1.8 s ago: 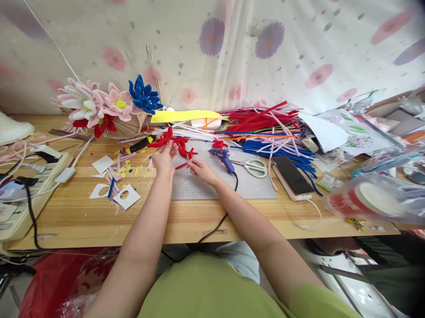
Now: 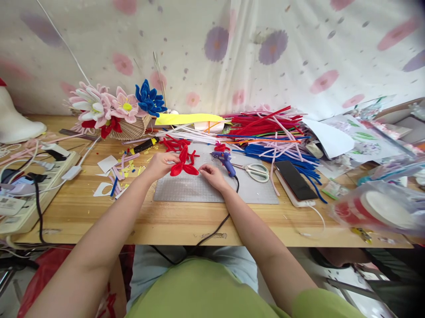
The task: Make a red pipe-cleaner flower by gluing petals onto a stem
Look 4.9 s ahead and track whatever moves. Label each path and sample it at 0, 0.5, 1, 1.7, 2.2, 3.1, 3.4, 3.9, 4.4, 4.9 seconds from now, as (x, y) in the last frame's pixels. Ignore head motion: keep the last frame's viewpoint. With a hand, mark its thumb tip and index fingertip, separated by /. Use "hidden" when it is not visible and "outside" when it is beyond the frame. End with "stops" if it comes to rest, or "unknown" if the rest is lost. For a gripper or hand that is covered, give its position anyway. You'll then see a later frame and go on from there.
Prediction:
right hand: (200, 171)/(200, 172) (194, 165)/(192, 160) (190, 167)/(192, 158) (193, 163)/(193, 164) (190, 164)/(189, 165) (192, 156)/(197, 153) (195, 152)/(198, 157) (199, 157)/(199, 160) (199, 158)/(199, 160) (202, 164)/(204, 170)

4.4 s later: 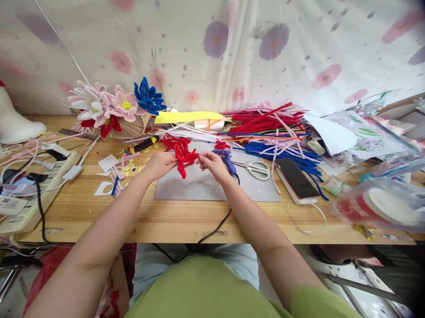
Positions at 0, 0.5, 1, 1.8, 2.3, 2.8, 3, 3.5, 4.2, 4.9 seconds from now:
red pipe-cleaner flower on a stem: (185, 158) (185, 157) (186, 154) (189, 160) (189, 153) (186, 155) (184, 153) (190, 145) (183, 149) (170, 153)
left hand: (178, 161)/(184, 162) (179, 160)/(180, 166) (181, 156)/(181, 161) (193, 168)/(188, 167) (189, 157)/(194, 159) (185, 161)/(190, 159) (186, 159)/(187, 157) (179, 156)/(182, 163) (178, 158)/(184, 164) (174, 157)/(175, 158)
right hand: (199, 156)/(199, 158) (203, 162)/(204, 168) (201, 163)/(207, 170) (201, 166)/(203, 168) (200, 166)/(201, 170) (200, 166)/(201, 172) (193, 171)/(195, 176) (193, 166)/(195, 171) (189, 169)/(190, 173) (182, 178)/(184, 181)

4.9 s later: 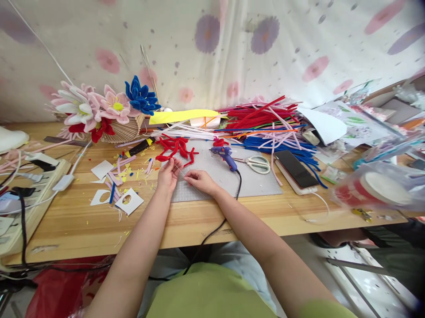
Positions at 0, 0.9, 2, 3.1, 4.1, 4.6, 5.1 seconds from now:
red pipe-cleaner flower on a stem: (169, 154) (160, 150) (177, 151) (163, 150) (181, 153) (210, 143) (194, 147)
blue hot glue gun: (224, 155) (224, 155) (243, 152) (250, 154) stops
red pipe-cleaner petal: hidden hidden (226, 153) (226, 153) (223, 151) (224, 156) (213, 156)
left hand: (173, 158)/(175, 158) (159, 157)/(163, 155) (176, 158)/(180, 155) (165, 153)/(167, 153) (181, 158)/(184, 158) (210, 147)/(212, 151) (191, 153)/(194, 156)
right hand: (183, 178)/(186, 181) (187, 172)/(191, 175) (235, 157)/(237, 156) (244, 158)/(248, 160) (221, 150)/(217, 147) (223, 159)/(222, 150) (213, 163)/(212, 151)

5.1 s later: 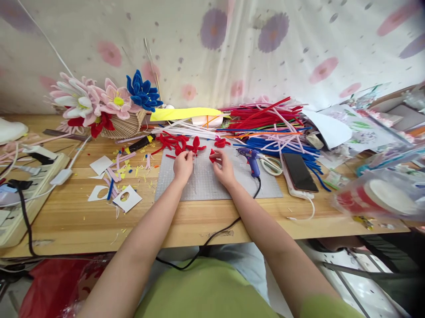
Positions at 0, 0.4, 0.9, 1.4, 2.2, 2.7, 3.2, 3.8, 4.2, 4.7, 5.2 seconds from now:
blue hot glue gun: (250, 157) (250, 157) (250, 157) (250, 157) (250, 157) (250, 157) (250, 157) (250, 157) (250, 157) (249, 152) (239, 146)
red pipe-cleaner petal: (214, 156) (193, 161) (196, 164) (187, 166) (186, 163) (186, 162) (186, 163) (184, 162) stops
left hand: (192, 152)/(194, 155) (198, 161)/(194, 159) (194, 161)/(194, 160) (190, 156)/(185, 160) (193, 159)/(188, 162) (194, 159)/(190, 161) (193, 161)/(187, 162) (185, 158)/(184, 159) (185, 156)/(183, 156) (188, 158)/(183, 157) (189, 158)/(187, 156)
right hand: (214, 164)/(213, 151) (199, 169)/(197, 155) (200, 158)/(203, 160) (188, 168)/(190, 172) (192, 163)/(192, 162) (192, 158)/(193, 160) (191, 159)/(191, 162) (212, 156)/(218, 163) (243, 171)/(252, 176) (243, 160)/(253, 159) (232, 154)/(233, 154)

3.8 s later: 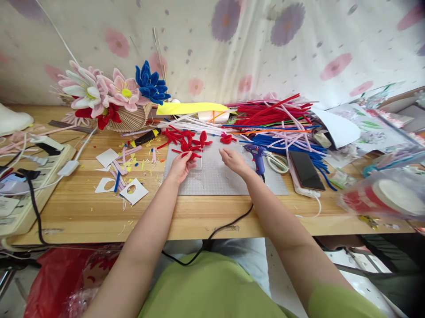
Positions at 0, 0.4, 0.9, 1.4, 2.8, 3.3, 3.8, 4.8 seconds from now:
blue hot glue gun: (256, 154) (256, 154) (256, 149) (247, 141) (260, 129) (250, 142) (225, 154) (223, 155)
left hand: (192, 152)/(191, 153) (191, 151)/(189, 150) (195, 152)/(190, 151) (196, 153)/(194, 151) (191, 152)/(188, 151) (194, 155)/(193, 153) (196, 157)/(195, 156) (200, 159)/(196, 157)
right hand: (219, 151)/(224, 159) (251, 167)/(259, 173) (250, 157)/(259, 156) (240, 149)/(240, 150) (254, 129)/(255, 133) (245, 145)/(243, 148) (218, 159)/(223, 163) (217, 160)/(222, 163)

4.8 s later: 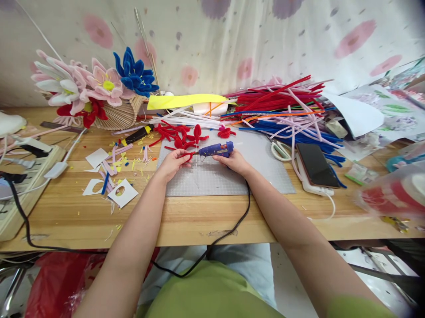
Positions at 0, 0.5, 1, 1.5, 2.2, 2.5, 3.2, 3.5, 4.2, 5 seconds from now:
blue hot glue gun: (218, 151) (218, 151) (219, 151) (217, 151) (218, 151) (220, 149) (220, 149) (220, 150) (242, 140) (258, 142)
left hand: (193, 156)/(189, 154) (193, 157)/(189, 155) (193, 157)/(189, 155) (193, 158)/(189, 155) (193, 158)/(189, 155) (193, 158)/(190, 156) (194, 158)/(190, 156) (193, 158)/(189, 155) (190, 156)/(186, 153) (185, 150)/(182, 149)
right hand: (211, 157)/(218, 160) (212, 157)/(217, 158) (212, 157)/(217, 157) (212, 158)/(216, 156) (213, 158)/(214, 155) (214, 156)/(216, 154) (214, 156)/(216, 152) (214, 157)/(215, 152) (234, 146)/(237, 149) (260, 152)/(276, 147)

